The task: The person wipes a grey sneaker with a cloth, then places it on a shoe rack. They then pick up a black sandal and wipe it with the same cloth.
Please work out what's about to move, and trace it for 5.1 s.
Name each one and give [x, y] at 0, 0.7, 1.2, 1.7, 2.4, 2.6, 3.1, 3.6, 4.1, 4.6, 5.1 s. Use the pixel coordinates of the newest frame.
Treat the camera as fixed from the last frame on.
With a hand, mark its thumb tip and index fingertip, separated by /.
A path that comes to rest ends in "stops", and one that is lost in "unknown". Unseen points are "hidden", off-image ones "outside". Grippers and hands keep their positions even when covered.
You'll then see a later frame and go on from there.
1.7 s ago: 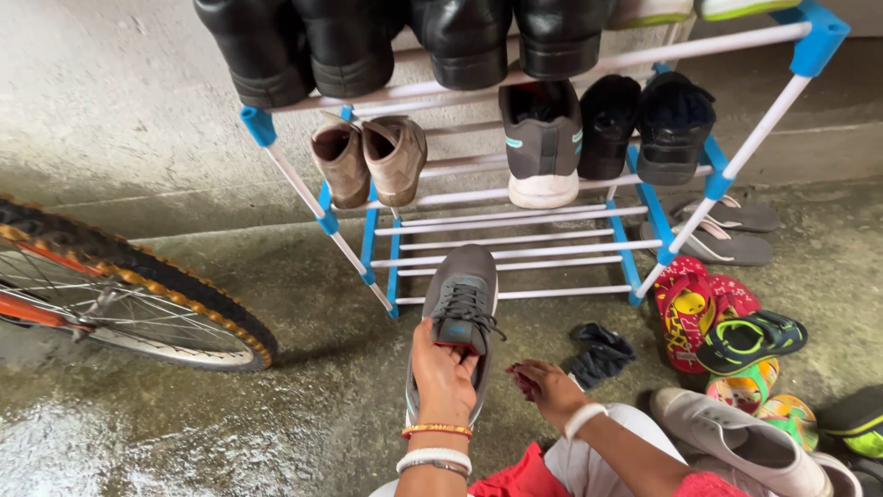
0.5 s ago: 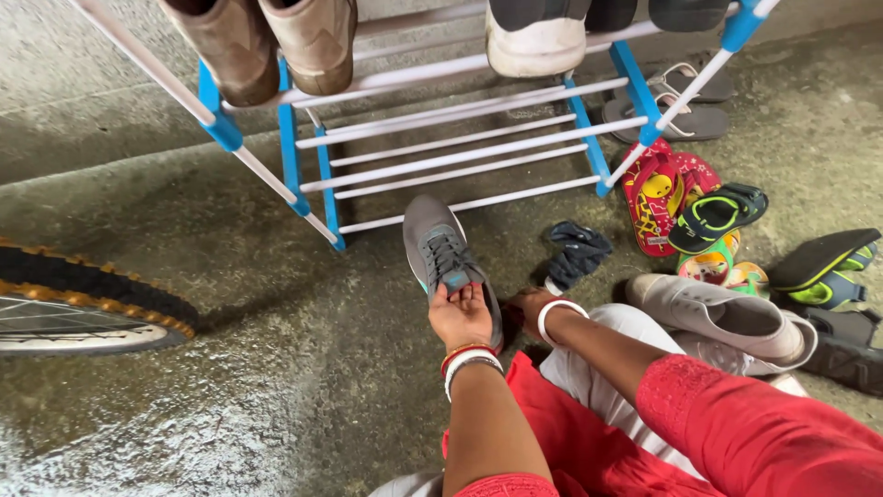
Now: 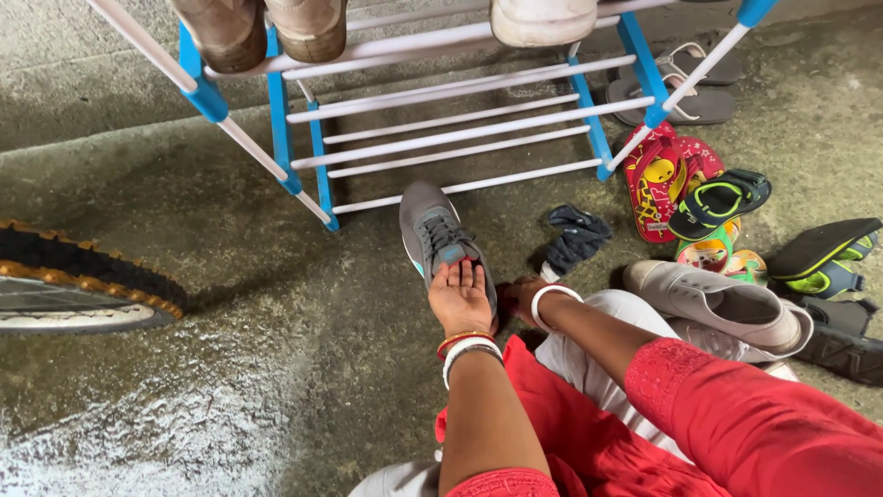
grey sneaker: [444, 251] [448, 253] [443, 250] [442, 252] [440, 248] [442, 249] [443, 249] [443, 251] [450, 278] [478, 307] [542, 270]
dark red cloth: [506, 300] [540, 305] stops
dark socks with white tips: [574, 239] [576, 236] [532, 241] [512, 270] [476, 265] [473, 278] [464, 279] [465, 278] [470, 301] [500, 330] [607, 331]
left hand: [440, 269]/[450, 259] [452, 276]/[448, 270] [471, 269]/[470, 262] [470, 269]/[478, 265] [423, 281]/[444, 274] [430, 283]/[449, 277] [431, 276]/[446, 261] [442, 279]/[444, 276] [469, 315]/[441, 314] [471, 335]/[445, 331] [548, 336]/[502, 313]
right hand: [515, 311]/[502, 293] [529, 282]/[537, 273] [551, 238]/[546, 229] [528, 272]/[518, 255] [498, 281]/[487, 262] [486, 319]/[473, 290] [482, 317]/[467, 304] [478, 312]/[472, 298] [488, 316]/[475, 295] [530, 336]/[507, 299] [635, 342]/[594, 278]

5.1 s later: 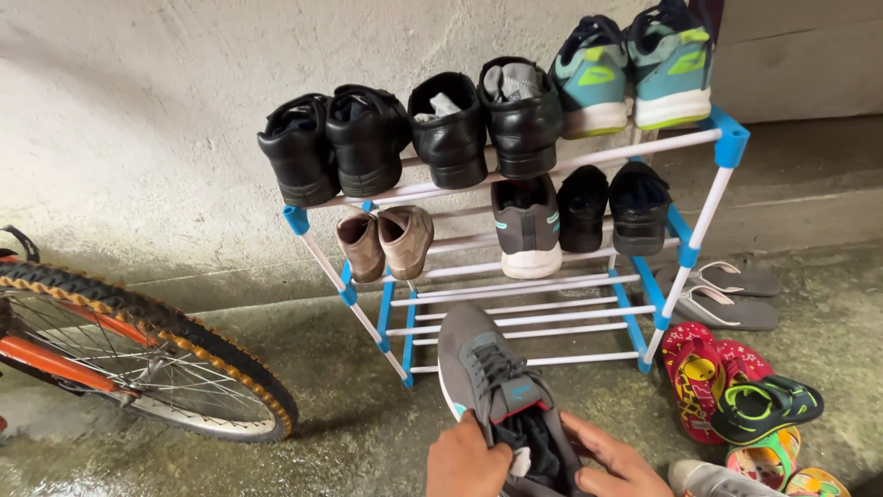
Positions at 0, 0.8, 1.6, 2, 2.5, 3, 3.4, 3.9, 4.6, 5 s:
grey sneaker: [506, 400] [477, 297] [471, 236] [457, 226] [458, 221] [384, 226] stops
dark socks with white tips: [530, 445] [481, 304] hidden hidden hidden hidden hidden hidden hidden hidden
left hand: [498, 446]/[475, 427] [447, 300]/[432, 305] [455, 247]/[438, 225] [470, 267]/[428, 218] [473, 267]/[435, 219] [556, 310]/[524, 263] [619, 350]/[592, 299] [668, 407]/[648, 355] [726, 467]/[705, 421] outside/[780, 478]
right hand: [585, 474]/[561, 418] [521, 391]/[514, 300] [480, 251]/[489, 221] [468, 252]/[470, 202] [485, 272]/[475, 218] [570, 313]/[581, 261] [626, 371]/[645, 319] [713, 428]/[737, 387] outside outside

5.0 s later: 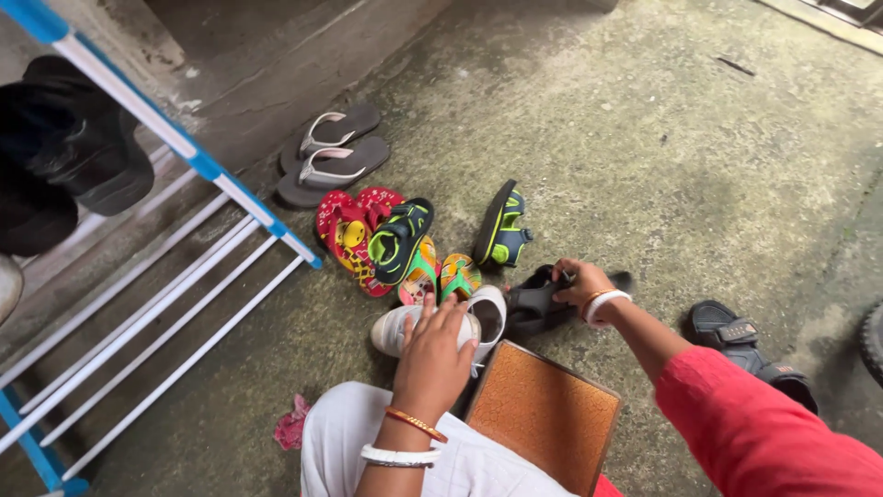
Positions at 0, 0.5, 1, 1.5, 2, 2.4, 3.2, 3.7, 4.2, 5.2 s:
dark red cloth: [291, 424] [291, 424] [291, 424] [291, 424] [291, 424] [291, 424] [232, 478] [261, 451] [210, 463] [228, 464]
black strapped sandal: [555, 298] [523, 327] [284, 337] outside outside outside outside stops
black strapped sandal: [746, 353] [746, 353] [712, 370] [589, 261] outside outside outside outside outside outside
left hand: [476, 343]/[463, 303] [497, 352]/[503, 329] [308, 353]/[294, 319] [160, 462]/[146, 433] outside outside [230, 472]/[241, 470] [257, 441]/[270, 435] [253, 421]/[269, 413] [252, 427]/[276, 420]
right hand: [557, 299]/[559, 279] [641, 312]/[640, 267] [728, 366]/[720, 359] [616, 240]/[610, 229] [223, 399]/[224, 382] [214, 459]/[221, 440] [268, 424]/[266, 418] [328, 442]/[319, 425] [264, 436]/[264, 422] [281, 444]/[281, 412]

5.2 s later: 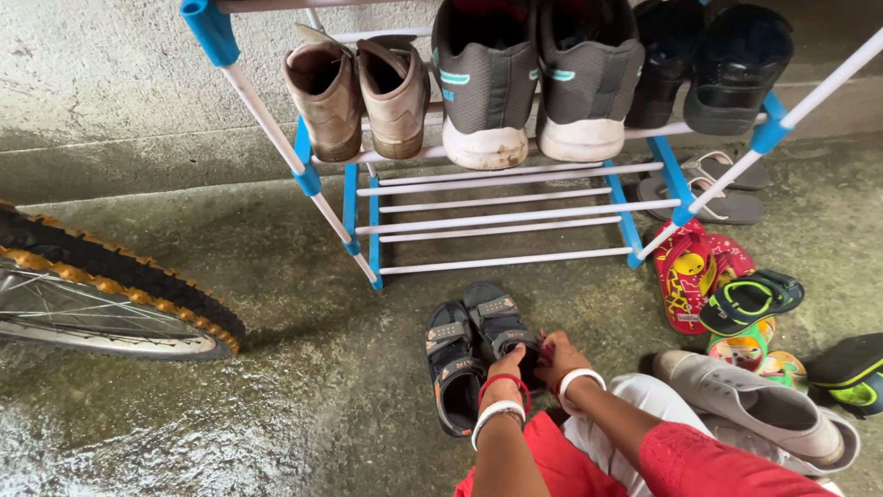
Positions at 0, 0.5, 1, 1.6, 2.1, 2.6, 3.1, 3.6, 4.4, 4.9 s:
dark red cloth: [544, 353] [539, 371] [591, 367] [555, 367] [528, 324] [539, 309] [542, 304] [557, 312] [560, 347] [549, 336]
black strapped sandal: [502, 331] [499, 336] [519, 304] [527, 289] [526, 288] [545, 280] [526, 273] [517, 285] [518, 258] [532, 250]
left hand: [518, 338]/[523, 347] [504, 323]/[516, 327] [476, 283]/[503, 292] [458, 274]/[500, 283] [460, 278]/[498, 277] [472, 272]/[512, 274] [455, 264]/[498, 272] [456, 265]/[491, 274] [465, 253]/[489, 263] [476, 242]/[499, 245]
right hand: [533, 368]/[547, 345] [530, 383]/[542, 361] [566, 365]/[573, 350] [558, 383]/[539, 346] [529, 350]/[517, 313] [535, 339]/[523, 296] [546, 339]/[526, 297] [569, 341]/[544, 306] [583, 366]/[547, 344] [575, 357]/[546, 328]

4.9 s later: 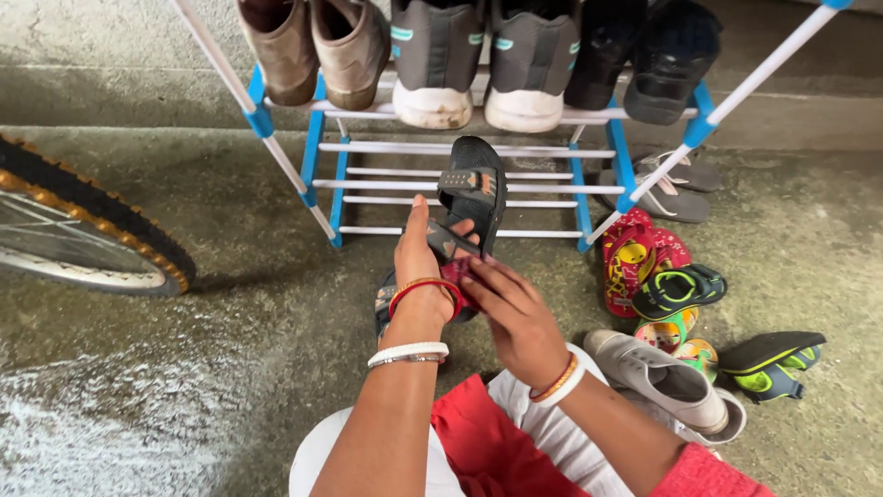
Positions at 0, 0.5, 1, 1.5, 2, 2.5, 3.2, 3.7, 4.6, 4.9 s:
dark red cloth: [459, 279] [462, 239] [480, 222] [469, 237] [451, 248] [439, 231] [470, 246] [450, 248] [478, 214] [484, 241]
black strapped sandal: [469, 214] [493, 216] [475, 234] [467, 228] [457, 231] [458, 219] [454, 219] [462, 215] [464, 223] [480, 213]
left hand: [415, 200]/[441, 208] [440, 193]/[480, 209] [433, 194]/[476, 208] [426, 194]/[467, 209] [423, 193]/[462, 211] [413, 194]/[451, 206] [422, 192]/[460, 206] [408, 192]/[455, 205] [431, 199]/[469, 220] [436, 210]/[472, 222]
right hand: [492, 311]/[466, 280] [477, 269]/[460, 232] [495, 253]/[484, 218] [495, 271]/[476, 236] [482, 275]/[459, 243] [465, 279]/[444, 244] [493, 272]/[470, 240] [480, 285]/[458, 252] [487, 249]/[482, 207] [477, 266]/[476, 226]

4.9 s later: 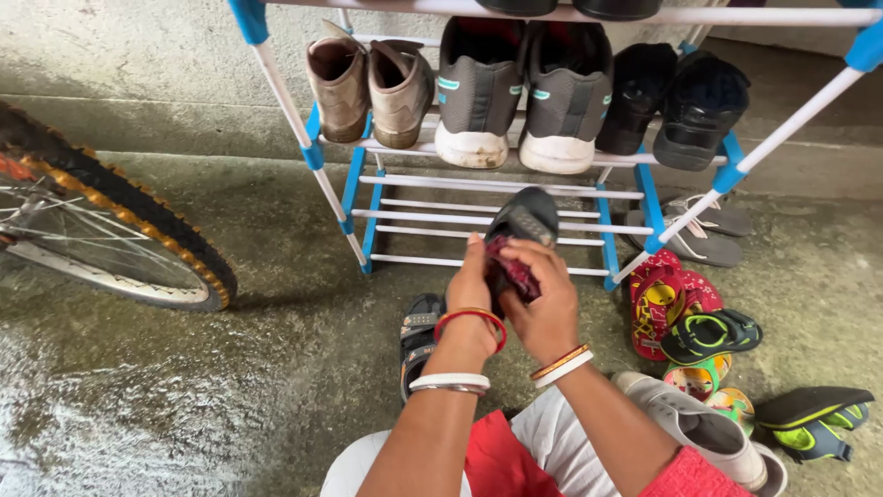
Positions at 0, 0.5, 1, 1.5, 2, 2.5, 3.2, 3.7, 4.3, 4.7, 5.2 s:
dark red cloth: [515, 268] [514, 268] [523, 293] [488, 294] [506, 267] [477, 237] [504, 245] [502, 244] [507, 257] [528, 254] [554, 265]
black strapped sandal: [510, 242] [504, 269] [476, 237] [492, 238] [515, 250] [502, 251] [484, 253] [479, 249] [475, 250] [468, 259] [473, 260]
left hand: [470, 237]/[502, 249] [473, 244]/[506, 259] [441, 229]/[482, 226] [436, 223]/[494, 225] [460, 230]/[518, 239] [485, 229]/[501, 251] [478, 233]/[478, 237] [478, 232]/[479, 234] [463, 227]/[466, 233] [436, 225]/[452, 234] [433, 225]/[461, 250]
right hand: [506, 291]/[508, 253] [509, 289]/[516, 262] [519, 303]/[517, 276] [517, 320]/[494, 281] [522, 304]/[503, 261] [520, 282]/[499, 242] [525, 277]/[506, 240] [527, 279]/[508, 240] [530, 292]/[513, 257] [550, 287]/[532, 251] [573, 294]/[558, 261]

